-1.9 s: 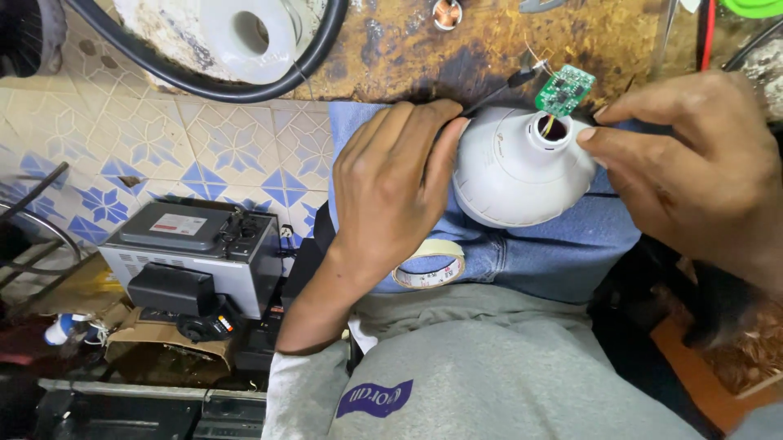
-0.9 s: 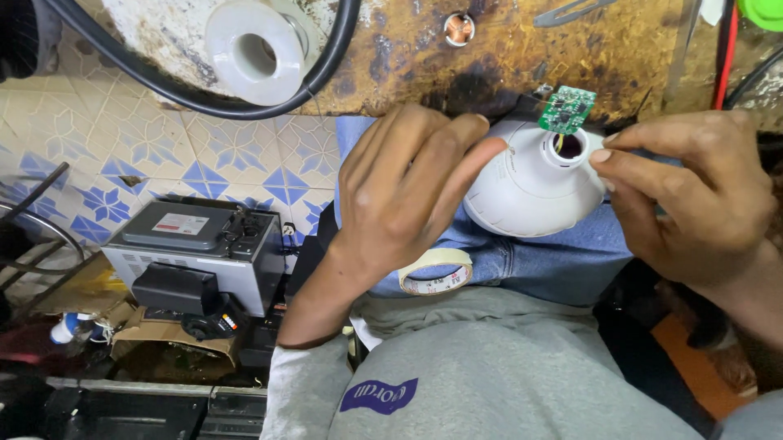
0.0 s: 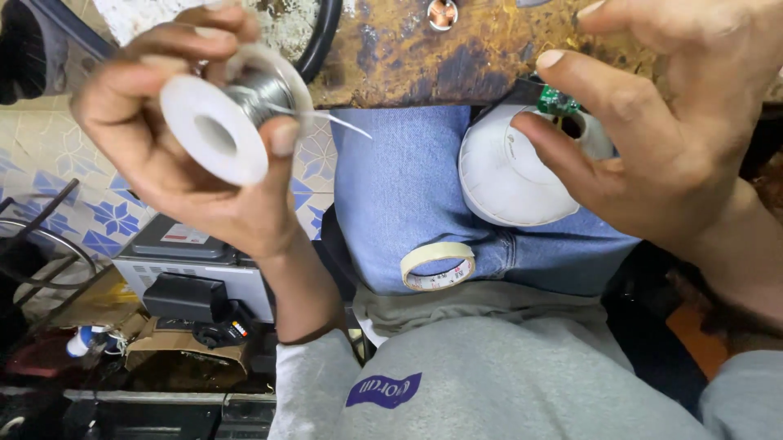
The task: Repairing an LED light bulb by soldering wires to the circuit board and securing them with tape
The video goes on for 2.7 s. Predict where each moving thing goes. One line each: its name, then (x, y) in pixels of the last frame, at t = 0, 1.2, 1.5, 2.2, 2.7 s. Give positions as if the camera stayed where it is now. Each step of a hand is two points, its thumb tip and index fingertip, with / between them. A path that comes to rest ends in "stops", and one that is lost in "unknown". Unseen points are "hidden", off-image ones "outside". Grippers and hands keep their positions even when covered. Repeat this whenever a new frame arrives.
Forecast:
white spool of solder wire: (235, 117) (391, 151) (404, 158) (437, 160) (440, 178)
left hand: (289, 125)/(169, 69) (454, 130)/(444, 146) (460, 124)/(462, 143) (497, 144)/(502, 102) (505, 150)/(495, 95)
right hand: (515, 104)/(560, 58) (531, 102)/(554, 81) (507, 87)/(537, 61) (518, 96)/(533, 88) (515, 85)/(533, 80)

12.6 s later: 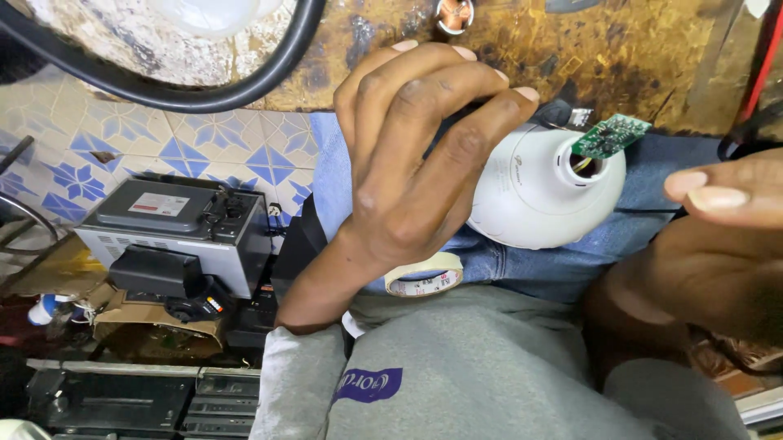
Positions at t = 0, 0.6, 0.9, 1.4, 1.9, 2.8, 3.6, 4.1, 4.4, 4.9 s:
soldering iron with black-taped handle: hidden (711, 229) (720, 225) outside outside outside outside outside outside outside
short black cable with connector: (551, 112) (554, 105) (554, 99) (593, 95) (645, 104) (644, 102) (658, 102) (665, 104) (667, 104) (686, 103)
small green circuit board: (611, 136) (611, 136) (611, 136) (611, 136) (631, 167) (618, 176) (631, 170) (640, 171) (639, 173) (650, 178)
left hand: (497, 113)/(532, 91) (516, 101)/(542, 82) (517, 96)/(542, 75) (609, 98)/(625, 98) (630, 144)/(656, 117) (585, 158)/(600, 109) (627, 173)/(626, 164) (628, 188)/(629, 165) (631, 186)/(629, 171) (636, 188)/(634, 173)
right hand: outside/(695, 212) (577, 157)/(747, 153) (584, 159)/(745, 153) (697, 155)/outside (670, 138)/outside (653, 150)/outside (661, 141)/outside (676, 160)/outside (671, 173)/outside (684, 202)/outside

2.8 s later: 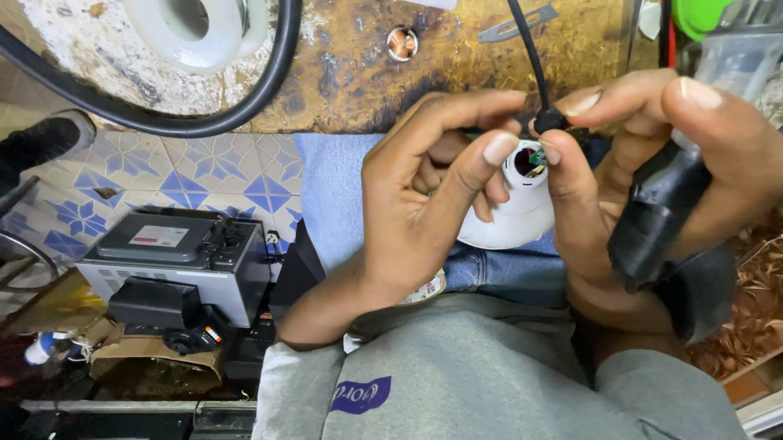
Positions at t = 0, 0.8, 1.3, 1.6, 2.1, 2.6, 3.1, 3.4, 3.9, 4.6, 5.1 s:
soldering iron with black-taped handle: (700, 144) (709, 141) (699, 135) (697, 144) (685, 152) (759, 158) (755, 118) (764, 103) (752, 94) (759, 100) (763, 113)
short black cable with connector: (542, 92) (555, 91) (557, 91) (559, 91) (571, 89) (547, 93) (590, 107) (593, 109) (589, 104) (593, 96) (595, 91)
small green circuit board: (537, 158) (548, 152) (554, 151) (554, 153) (562, 157) (572, 149) (572, 154) (572, 157) (564, 159) (559, 151) (559, 146)
left hand: (502, 141)/(516, 103) (536, 151)/(538, 145) (540, 165)/(539, 146) (541, 162)/(540, 150) (544, 163)/(543, 151) (547, 152)/(549, 145) (573, 174)/(573, 166) (557, 180)/(558, 170) (544, 188)/(546, 173) (543, 186)/(546, 173) (540, 176)/(536, 164)
right hand: (564, 134)/(692, 106) (572, 126)/(709, 98) (580, 140)/(688, 122) (580, 151)/(679, 131) (590, 174)/(653, 154) (631, 164)/(744, 147) (592, 81)/(755, 3) (595, 67)/outside (598, 60)/outside (612, 56)/outside (632, 33)/(703, 40)

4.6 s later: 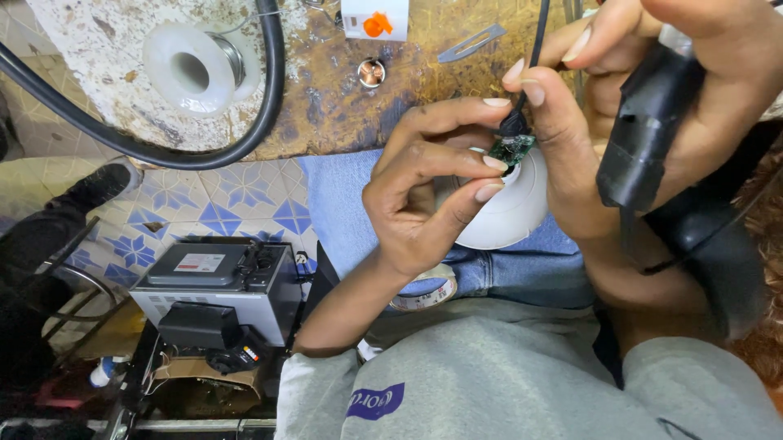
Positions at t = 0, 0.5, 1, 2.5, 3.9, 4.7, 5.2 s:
soldering iron with black-taped handle: (663, 86) (674, 96) (676, 96) (661, 94) (649, 126) (682, 145) (696, 151)
short black cable with connector: (522, 98) (527, 93) (528, 94) (520, 96) (513, 126) (555, 121) (575, 118)
small green circuit board: (511, 149) (513, 145) (517, 142) (513, 138) (505, 168) (508, 161) (516, 157)
left hand: (492, 181)/(495, 170) (491, 173)/(488, 163) (504, 161)/(499, 158) (504, 158)/(500, 160) (497, 189)/(494, 180) (503, 201)/(496, 193) (506, 197)/(500, 187)
right hand: (541, 60)/outside (548, 40)/(611, 38) (553, 48)/outside (553, 59)/outside (521, 132)/(640, 76) (570, 126)/(688, 76) (594, 112)/(647, 114)

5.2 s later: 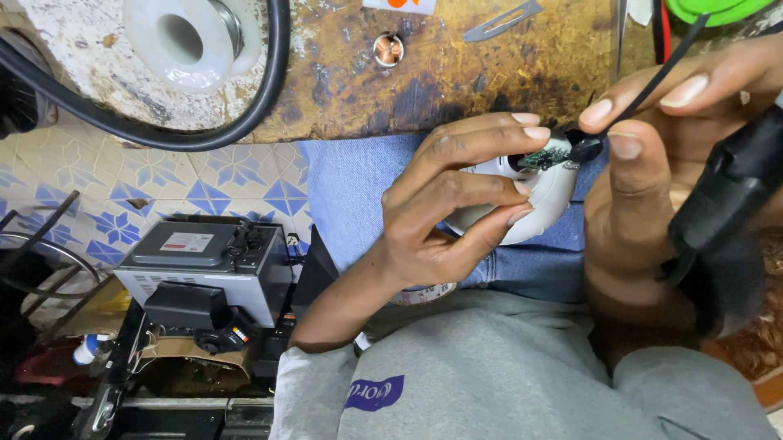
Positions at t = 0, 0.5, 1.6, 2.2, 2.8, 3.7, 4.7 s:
soldering iron with black-taped handle: (749, 165) (754, 171) (702, 126) (680, 153) (634, 148) (656, 169) (654, 161)
short black cable with connector: (614, 120) (621, 128) (521, 98) (476, 81) (450, 75) (503, 69) (529, 73)
small green circuit board: (544, 158) (553, 152) (538, 149) (512, 131) (496, 126) (548, 137) (549, 127)
left hand: (530, 200)/(526, 190) (522, 209)/(543, 171) (518, 144)/(511, 128) (480, 122)/(467, 121) (465, 113)/(452, 114) (508, 107)/(491, 118) (491, 80)/(515, 63)
right hand: (637, 114)/(696, 120) (640, 120)/(684, 130) (557, 122)/(697, 65) (528, 190)/(628, 159) (491, 159)/(541, 132) (524, 162)/(608, 166) (522, 157)/(605, 163)

